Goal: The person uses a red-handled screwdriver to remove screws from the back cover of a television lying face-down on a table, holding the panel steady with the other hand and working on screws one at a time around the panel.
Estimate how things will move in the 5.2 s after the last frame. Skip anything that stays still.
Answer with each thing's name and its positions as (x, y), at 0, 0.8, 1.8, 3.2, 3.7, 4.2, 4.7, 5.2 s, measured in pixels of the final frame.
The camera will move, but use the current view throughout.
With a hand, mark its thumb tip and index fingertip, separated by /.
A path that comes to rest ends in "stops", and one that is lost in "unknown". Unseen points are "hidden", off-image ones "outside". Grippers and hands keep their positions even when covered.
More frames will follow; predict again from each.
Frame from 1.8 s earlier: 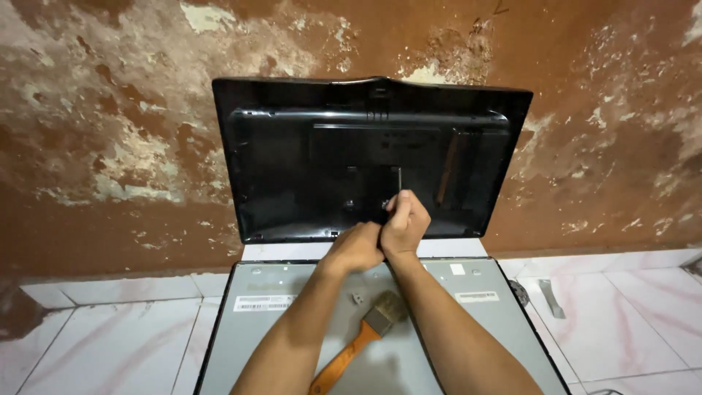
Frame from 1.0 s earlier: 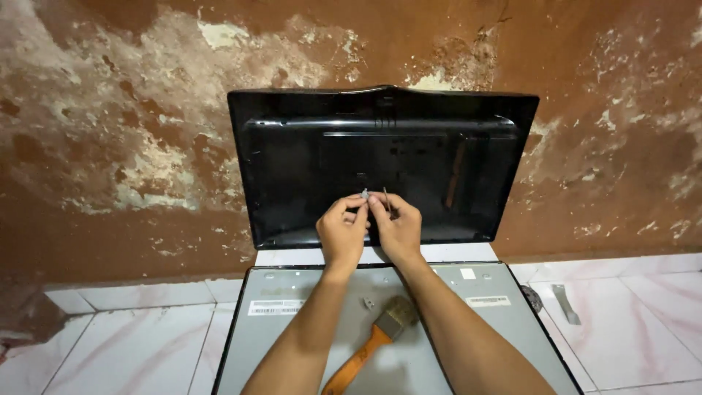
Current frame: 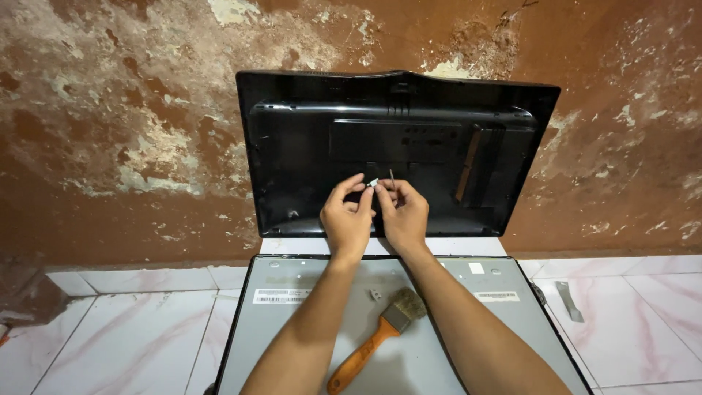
red-handled screwdriver: (393, 185) (394, 176) (394, 179) (380, 189) stops
small metal bracket: (373, 183) (371, 172) (372, 175) (369, 172) (368, 169) (369, 171) (365, 170) (364, 168)
left hand: (368, 193)/(361, 177) (365, 193)/(365, 176) (370, 211)/(373, 179) (391, 202)/(369, 178) (395, 206)/(369, 177) (397, 206)/(370, 179) (394, 204)/(365, 178) (393, 203)/(364, 177)
right hand: (379, 188)/(379, 185) (375, 180)/(376, 174) (395, 191)/(385, 184) (376, 198)/(371, 206) (381, 196)/(373, 195) (385, 198)/(379, 198) (380, 200)/(376, 196) (377, 197)/(374, 193)

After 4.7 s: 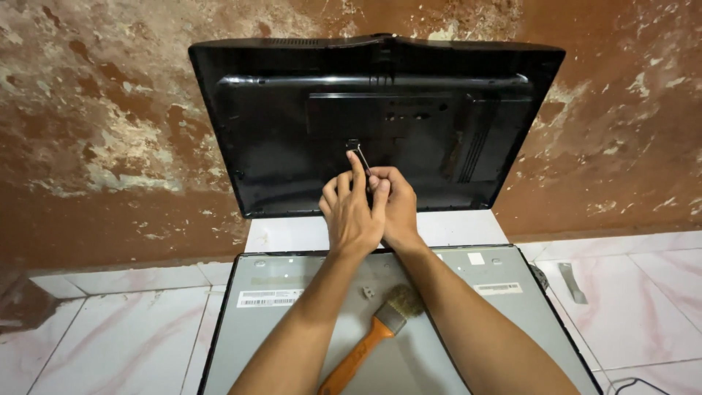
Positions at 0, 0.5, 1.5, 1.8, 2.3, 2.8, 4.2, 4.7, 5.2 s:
red-handled screwdriver: (366, 167) (366, 165) (352, 164) (351, 168) (352, 180) (353, 180) (366, 165) (403, 157) (426, 157)
left hand: (386, 184)/(354, 156) (384, 182)/(353, 155) (350, 173)/(332, 156) (340, 178)/(327, 169) (340, 180)/(328, 181) (338, 190)/(328, 182) (350, 188)/(331, 184) (354, 190)/(354, 179) (358, 193)/(356, 187)
right hand: (371, 179)/(366, 175) (368, 177)/(364, 171) (360, 190)/(354, 183) (356, 188)/(351, 180) (353, 181)/(348, 174) (354, 180)/(351, 172) (370, 177)/(366, 175) (395, 167)/(386, 171) (417, 162)/(396, 173)

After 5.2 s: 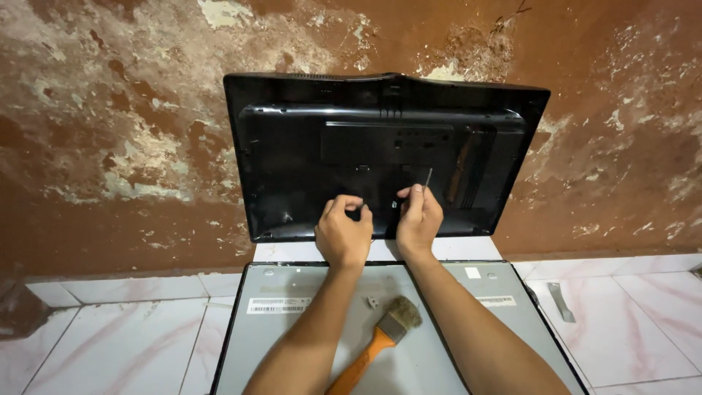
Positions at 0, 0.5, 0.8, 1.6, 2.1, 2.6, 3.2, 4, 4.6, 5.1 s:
red-handled screwdriver: (427, 181) (384, 256) (386, 264) (399, 179) (403, 176) (424, 172) hidden hidden (429, 181) (419, 183)
small metal bracket: (373, 303) (371, 299) (372, 296) (387, 192) (390, 189) (403, 173) stops
left hand: (362, 212)/(361, 206) (344, 194)/(350, 204) (342, 192)/(353, 220) (382, 207)/(385, 190) (381, 203)/(381, 193) (401, 219)/(396, 175) (400, 226)/(397, 175) (400, 231)/(400, 179) stops
right hand: (418, 186)/(398, 195) (375, 294)/(378, 289) (380, 307)/(378, 293) (398, 200)/(393, 197) (393, 196)/(392, 189) (405, 180)/(408, 176) (404, 176)/(409, 174) (405, 181)/(408, 176) (426, 189)/(414, 176) (405, 183)/(410, 175)

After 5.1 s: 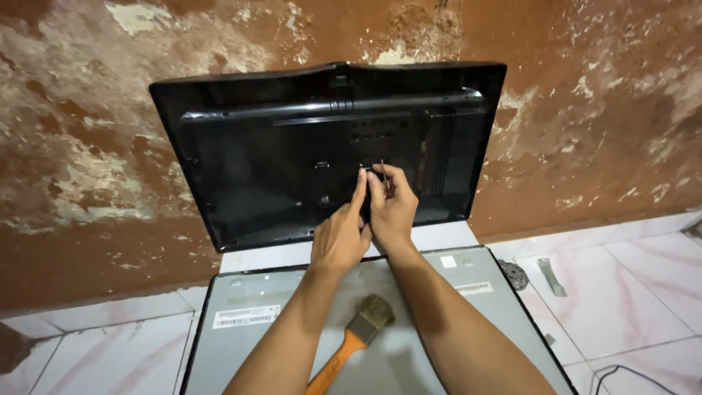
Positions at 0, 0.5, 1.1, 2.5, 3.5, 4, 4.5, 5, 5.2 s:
red-handled screwdriver: (384, 176) (386, 180) (385, 179) (375, 176) (364, 177) (364, 176) (365, 174) (372, 181) (386, 175)
right hand: (370, 178)/(373, 168) (372, 178)/(373, 173) (375, 175)/(372, 174) (378, 185)/(379, 181) (367, 190)/(367, 187) (368, 189)/(367, 188) (365, 186)/(368, 184) (371, 188)/(373, 190) (386, 183)/(385, 187)

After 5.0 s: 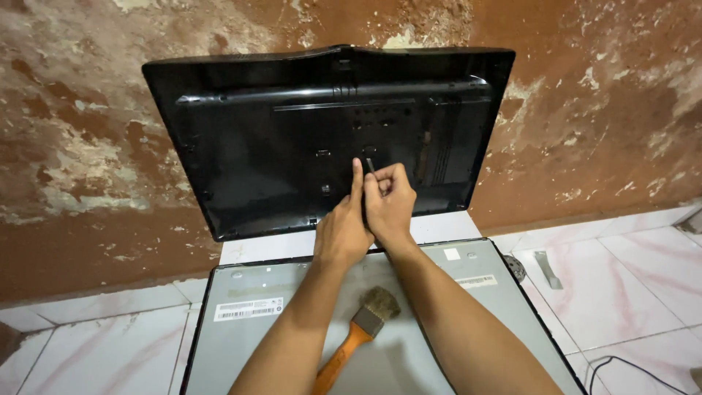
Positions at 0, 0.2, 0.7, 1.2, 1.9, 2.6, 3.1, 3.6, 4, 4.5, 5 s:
red-handled screwdriver: (372, 170) (386, 164) (377, 161) (378, 160) (384, 166) (412, 152) (404, 160) (378, 182) (405, 185) (410, 197) (400, 197)
left hand: (363, 226)/(355, 162) (368, 221)/(353, 164) (366, 221)/(360, 165) (369, 224)/(361, 166) (360, 207)/(360, 193) (358, 209)/(357, 200) (358, 210)/(353, 200) (364, 222)/(360, 216) (365, 221)/(361, 216) (361, 219)/(351, 220) (360, 220)/(352, 220)
right hand: (371, 177)/(373, 179) (386, 173)/(384, 176) (378, 170)/(377, 176) (377, 170)/(379, 173) (389, 174)/(388, 168) (397, 181)/(399, 145) (382, 200)/(396, 151) (379, 183)/(392, 154) (383, 187)/(381, 183) (386, 190)/(388, 190) (372, 194)/(372, 193)

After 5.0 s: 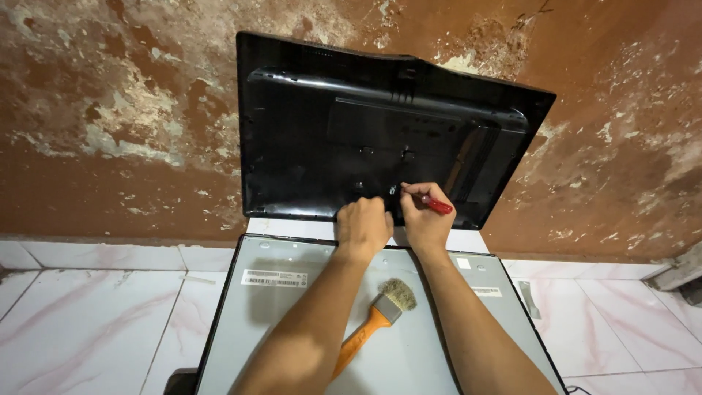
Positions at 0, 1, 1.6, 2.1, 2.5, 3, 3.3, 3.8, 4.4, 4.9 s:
red-handled screwdriver: (431, 202) (433, 200) (433, 204) (432, 204) (430, 209) (425, 214) (421, 215) (418, 218) (419, 216) (431, 215)
right hand: (404, 195)/(405, 193) (405, 191)/(409, 193) (402, 195)/(405, 194) (404, 196)/(405, 196) (403, 206)/(403, 202) (403, 211)/(402, 203) (401, 212)/(401, 207) (400, 213)/(400, 209) (400, 211)/(402, 210) (407, 206)/(409, 204)

